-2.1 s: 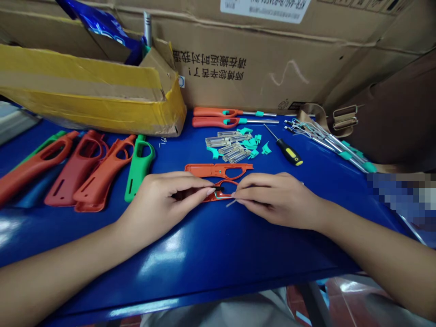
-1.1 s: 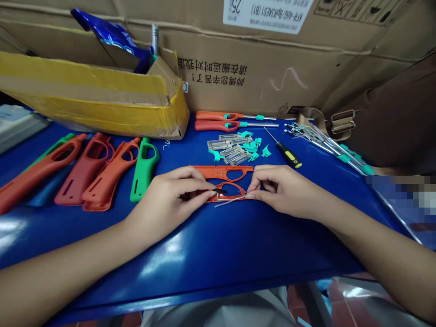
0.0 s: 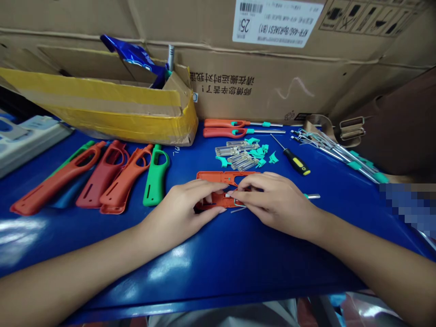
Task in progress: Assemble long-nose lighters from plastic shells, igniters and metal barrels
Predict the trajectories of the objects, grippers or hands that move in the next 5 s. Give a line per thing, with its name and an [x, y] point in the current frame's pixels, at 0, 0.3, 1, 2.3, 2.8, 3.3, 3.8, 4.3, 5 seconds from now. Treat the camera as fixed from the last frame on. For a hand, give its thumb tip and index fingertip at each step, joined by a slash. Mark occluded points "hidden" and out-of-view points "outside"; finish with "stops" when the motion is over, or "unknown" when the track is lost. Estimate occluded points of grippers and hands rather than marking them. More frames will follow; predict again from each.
metal barrel with thin gas tube: [308, 197] [310, 199] hidden [285, 196] [262, 198] [261, 199] hidden hidden hidden
left hand: [222, 206]/[228, 190] [223, 206]/[228, 192] [224, 210]/[232, 193] [219, 207]/[228, 192] [219, 207]/[227, 192] [220, 205]/[226, 192] [219, 204]/[227, 192] [219, 206]/[227, 197] [221, 208]/[235, 203]
right hand: [243, 196]/[231, 200] [243, 196]/[232, 201] [244, 203]/[230, 203] [281, 200]/[268, 200] [280, 200]/[266, 198] [284, 204]/[268, 201] [262, 195]/[265, 199] [257, 197]/[265, 202] [255, 204]/[255, 204]

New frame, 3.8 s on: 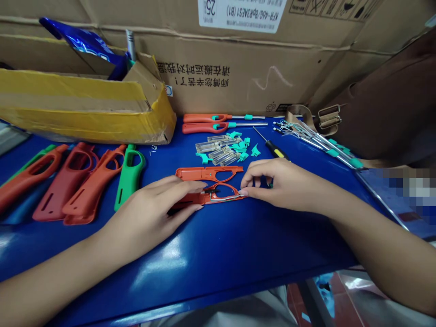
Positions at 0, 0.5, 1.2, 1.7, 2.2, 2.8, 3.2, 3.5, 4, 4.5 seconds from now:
left hand: [198, 203]/[205, 190] [198, 206]/[206, 196] [199, 207]/[214, 201] [198, 208]/[219, 200] [195, 210]/[220, 201] [196, 209]/[217, 201] stops
right hand: [242, 190]/[245, 194] [239, 192]/[247, 196] [236, 200]/[236, 200] [226, 202]/[234, 202] [234, 199]/[239, 203] [233, 202]/[233, 202] [231, 203]/[232, 203] [231, 201]/[232, 202] [230, 198]/[229, 204] [231, 199]/[233, 203]

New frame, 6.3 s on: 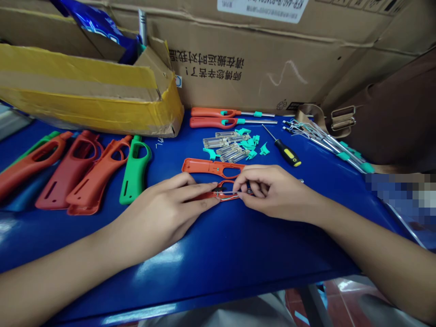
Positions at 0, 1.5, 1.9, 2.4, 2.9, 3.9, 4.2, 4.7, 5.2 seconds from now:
right hand: [244, 194]/[237, 195] [238, 198]/[230, 203] stops

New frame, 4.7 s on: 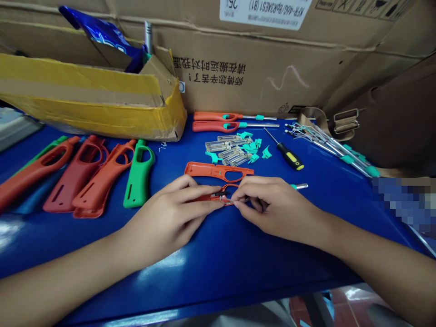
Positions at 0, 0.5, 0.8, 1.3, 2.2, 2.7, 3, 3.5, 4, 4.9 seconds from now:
orange lighter shell half with igniter: [214, 197] [213, 198] [213, 198] [213, 199] [219, 196] [228, 201] [228, 198] [219, 203] [221, 206] [220, 196]
metal barrel with thin gas tube: [298, 186] [297, 186] hidden hidden [313, 193] stops
clear plastic fuel tank: hidden hidden [237, 160] [237, 160] [237, 160] [237, 160] [239, 162] [238, 175] [220, 199] [214, 203]
left hand: [209, 210]/[229, 204] [208, 208]/[229, 204] [208, 210]/[229, 205] [208, 210]/[229, 205] [208, 209]/[227, 205] [210, 220]/[237, 210] [209, 215]/[233, 203] [209, 200]/[217, 173] [213, 201]/[219, 200] [211, 207]/[226, 201]
right hand: [240, 202]/[234, 208] [241, 202]/[235, 208] [249, 201]/[244, 208] [248, 199]/[244, 209] [251, 167]/[243, 164] [251, 163]/[247, 160] [249, 163]/[248, 161] [241, 178]/[246, 175] [245, 201]/[243, 197] [244, 200]/[244, 202]

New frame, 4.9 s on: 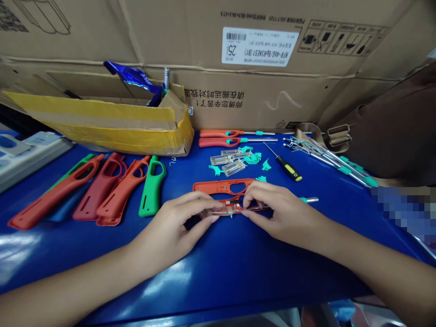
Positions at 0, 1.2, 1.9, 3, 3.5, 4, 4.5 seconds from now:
right hand: [247, 210]/[246, 211] [242, 206]/[237, 212] [243, 210]/[237, 216] [243, 214]/[237, 219] [244, 215]/[237, 219] [243, 209]/[235, 213] [241, 210]/[235, 217]

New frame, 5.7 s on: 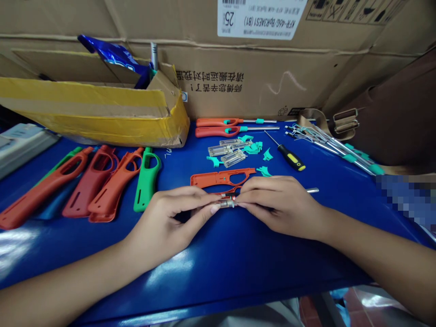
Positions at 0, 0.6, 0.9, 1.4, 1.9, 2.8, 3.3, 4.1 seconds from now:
orange lighter shell half with igniter: [225, 195] [224, 196] [222, 196] [220, 196] [219, 200] [217, 200] [224, 199] [220, 200]
metal barrel with thin gas tube: [311, 191] [311, 191] [311, 191] [311, 191] [311, 191] [311, 191] [281, 197] [267, 204]
left hand: [217, 209]/[231, 199] [219, 210]/[231, 203] [222, 211]/[232, 203] [221, 212]/[232, 205] [215, 208]/[224, 200] [211, 204]/[220, 197] [212, 208]/[225, 200] [210, 215]/[236, 206]
right hand: [243, 203]/[236, 206] [240, 209]/[236, 206] [239, 205]/[236, 205] [242, 208]/[234, 207] [243, 204]/[234, 193] [244, 221]/[225, 199] [262, 200]/[258, 201] [248, 203]/[247, 209]

